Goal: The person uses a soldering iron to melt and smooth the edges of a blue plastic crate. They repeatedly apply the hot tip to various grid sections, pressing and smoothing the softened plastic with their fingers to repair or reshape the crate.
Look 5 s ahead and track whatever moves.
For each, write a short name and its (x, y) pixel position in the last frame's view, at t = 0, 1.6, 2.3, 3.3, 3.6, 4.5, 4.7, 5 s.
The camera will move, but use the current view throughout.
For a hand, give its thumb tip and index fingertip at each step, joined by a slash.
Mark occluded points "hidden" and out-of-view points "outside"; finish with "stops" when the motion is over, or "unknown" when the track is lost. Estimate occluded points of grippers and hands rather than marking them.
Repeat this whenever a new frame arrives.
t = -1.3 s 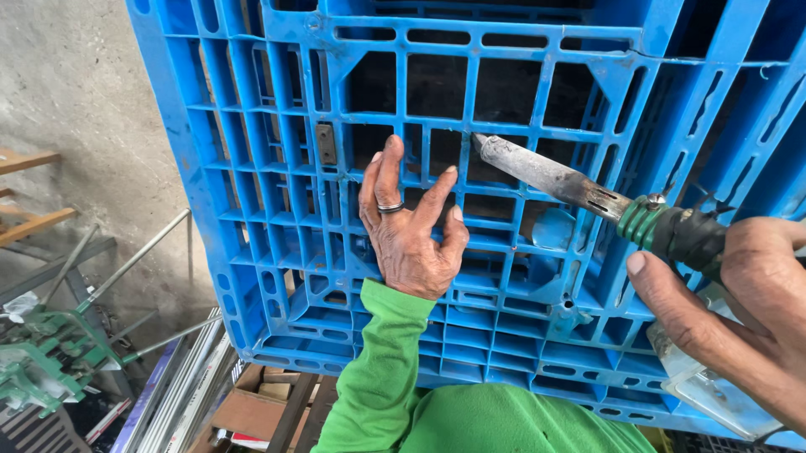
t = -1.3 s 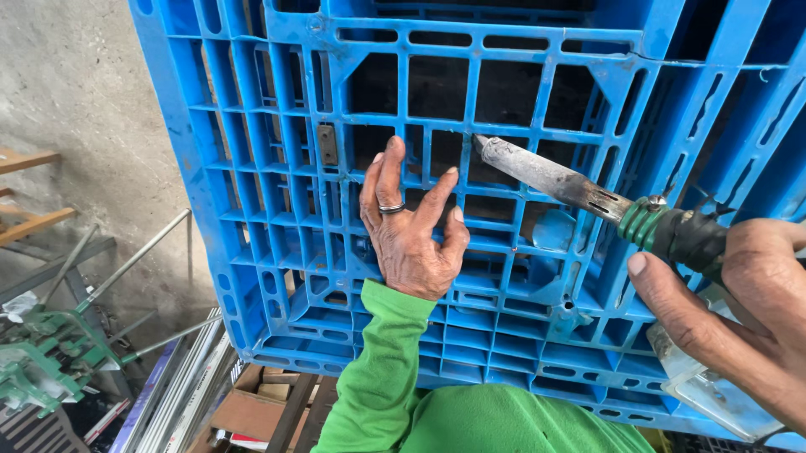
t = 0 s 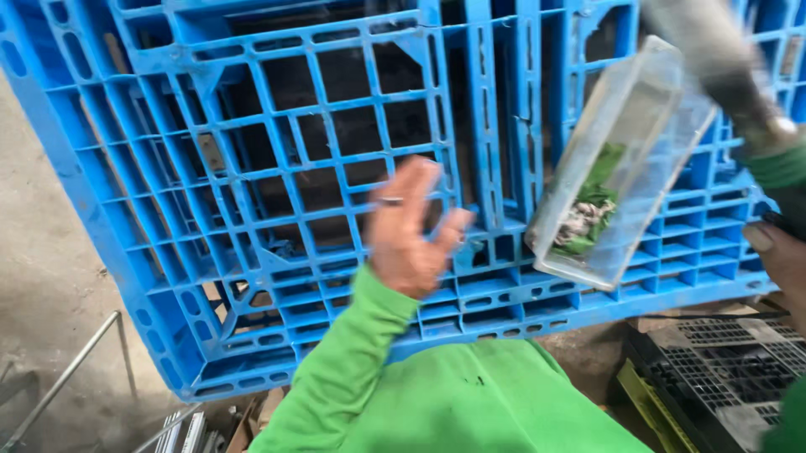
soldering iron with green and black handle: (756, 120) (588, 190) (554, 120) (557, 103) (553, 106) (571, 87) (577, 79) (584, 65)
left hand: (466, 211)/(430, 162) outside (390, 4)/outside (422, 56)/outside (424, 52)/outside (426, 58)/outside (444, 53)/outside (442, 41)/outside
right hand: (749, 240)/(757, 215) (574, 258)/(604, 194) (582, 170)/(587, 111) (580, 154)/(584, 82) (576, 156)/(582, 86) (603, 141)/(602, 67) (613, 132)/(608, 60) (621, 118)/(615, 40)

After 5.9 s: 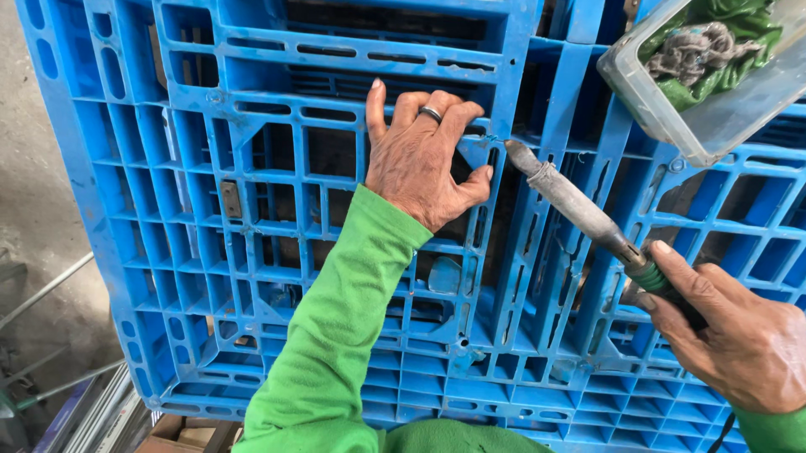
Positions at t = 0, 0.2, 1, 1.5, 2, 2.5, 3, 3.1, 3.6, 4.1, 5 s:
soldering iron with green and black handle: (623, 249) (617, 248) (614, 240) (614, 238) (614, 239) (629, 251) (639, 236) (646, 234) (657, 221) (656, 214) (624, 261)
left hand: (487, 180)/(474, 114) (486, 180)/(475, 115) (487, 178)/(474, 114) (486, 180)/(473, 115) (487, 180)/(473, 115) (489, 178)/(474, 114) (491, 176)/(476, 113) (491, 176)/(477, 113) (491, 175)/(478, 114) (490, 176)/(475, 114) (465, 154)/(467, 107)
right hand: (643, 302)/(660, 239) (636, 302)/(654, 239) (632, 303)/(649, 232) (645, 298)/(651, 227) (639, 296)/(649, 229) (648, 305)/(666, 242) (673, 298)/(672, 232) (679, 294)/(675, 225) (702, 279)/(689, 214) (705, 277)/(692, 211) (657, 317)/(648, 276)

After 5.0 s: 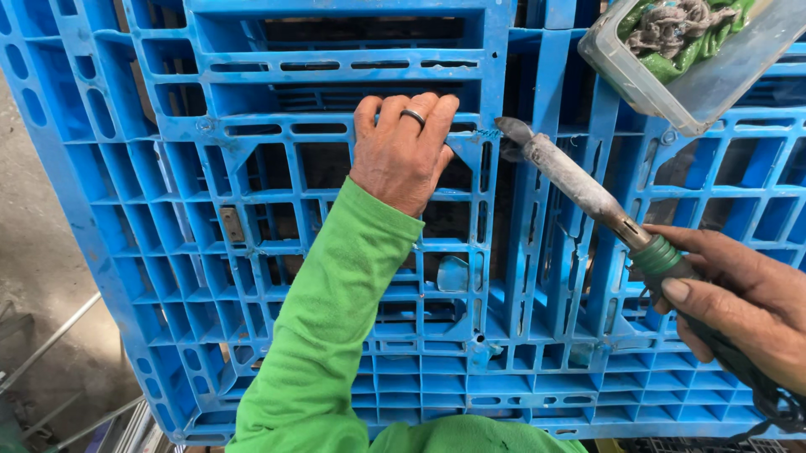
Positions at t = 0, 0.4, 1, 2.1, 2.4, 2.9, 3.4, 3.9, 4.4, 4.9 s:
soldering iron with green and black handle: (628, 230) (633, 225) (622, 217) (623, 228) (599, 223) (568, 229) (690, 217) (644, 178) (629, 159) (640, 130)
clear plastic container with rags: (690, 48) (690, 48) (690, 48) (690, 48) (690, 48) (690, 48) (690, 48) (690, 48) outside outside
left hand: (456, 144)/(453, 98) (451, 143)/(446, 98) (449, 142)/(441, 98) (451, 145)/(441, 99) (448, 144)/(437, 98) (444, 141)/(429, 97) (432, 141)/(434, 99) (444, 117)/(458, 62) outside unknown
right hand: (666, 284)/(653, 243) (670, 278)/(667, 233) (657, 270)/(654, 223) (655, 286)/(656, 230) (649, 313)/(622, 236) (627, 331)/(596, 239) (727, 310)/(726, 249) (720, 238)/(681, 181) (744, 209)/(671, 157) (692, 125)/(722, 157)

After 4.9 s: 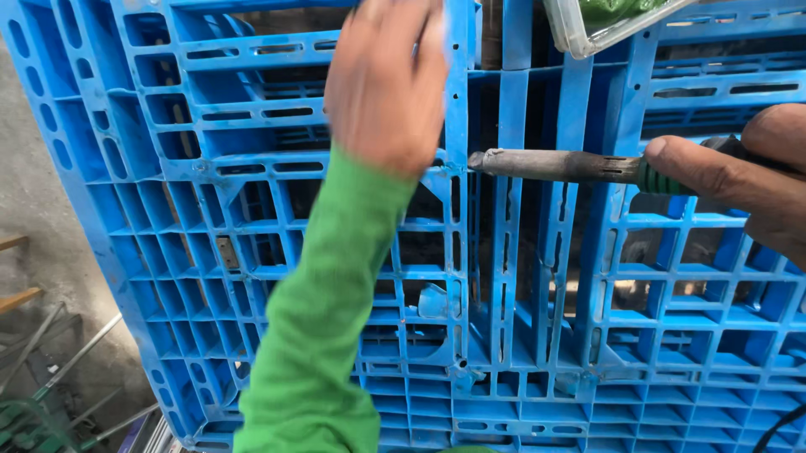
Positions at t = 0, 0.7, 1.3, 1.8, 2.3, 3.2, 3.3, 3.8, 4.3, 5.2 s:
soldering iron with green and black handle: (617, 169) (596, 172) (598, 169) (678, 195) (635, 193) (688, 215) (683, 215) (656, 199) (621, 238) (520, 280)
right hand: (665, 167)/(701, 198) (646, 178)/(658, 186) (652, 185)/(662, 185) (680, 228)/(687, 220) (675, 228)/(680, 214) (683, 200)/(685, 175) (686, 202)/(687, 175) (695, 231)/(694, 195) (671, 321)/(671, 261) (554, 361)/(555, 300)

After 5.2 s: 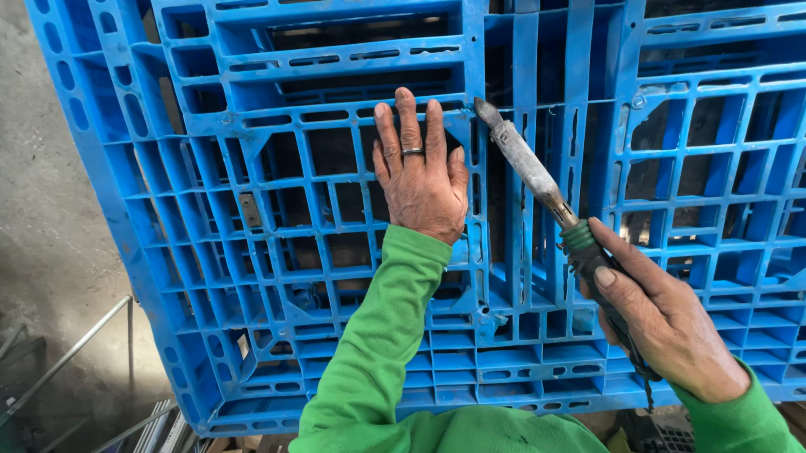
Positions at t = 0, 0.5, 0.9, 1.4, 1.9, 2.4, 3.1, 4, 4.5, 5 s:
soldering iron with green and black handle: (562, 211) (553, 218) (550, 218) (539, 219) (531, 217) (550, 240) (549, 220) (483, 220) (483, 218) (473, 213)
left hand: (463, 153)/(436, 105) (460, 151)/(434, 103) (449, 150)/(433, 106) (441, 141)/(422, 78) (439, 141)/(421, 81) (467, 185)/(447, 166) (459, 175)/(444, 158) (373, 137)/(395, 93) (376, 128)/(389, 93) (382, 130)/(375, 94)
right hand: (606, 280)/(597, 228) (590, 284)/(584, 232) (583, 283)/(580, 229) (565, 281)/(561, 229) (561, 289)/(560, 236) (563, 329)/(583, 264) (572, 308)/(572, 251) (496, 285)/(513, 228) (496, 285)/(512, 227) (508, 270)/(487, 232)

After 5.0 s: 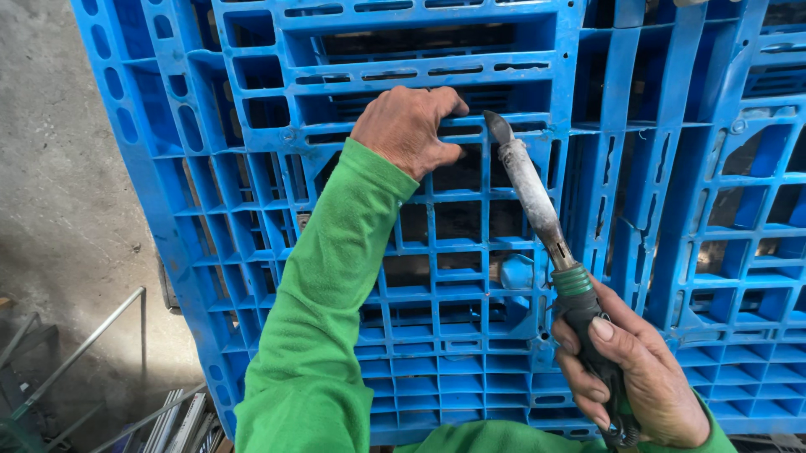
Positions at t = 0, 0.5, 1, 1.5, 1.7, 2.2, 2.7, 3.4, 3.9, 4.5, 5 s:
soldering iron with green and black handle: (559, 252) (553, 242) (614, 254) (598, 263) (594, 262) (584, 264) (587, 242) (620, 223) (607, 227) (596, 250) (575, 267)
left hand: (461, 149)/(457, 110) (455, 146)/(454, 109) (471, 150)/(489, 105) (467, 155)/(482, 116) (477, 151)/(485, 113) (473, 151)/(480, 118) (475, 148)/(461, 97) (478, 145)/(464, 89) (477, 147)/(463, 91) (474, 150)/(481, 93) (467, 153)/(476, 112)
right hand: (602, 325)/(568, 271) (604, 305)/(557, 262) (646, 328)/(602, 280) (634, 338)/(606, 279) (628, 342)/(607, 278) (616, 341)/(600, 280) (608, 340)/(623, 258) (648, 322)/(657, 234) (637, 326)/(639, 233) (605, 343)/(634, 266) (607, 350)/(596, 283)

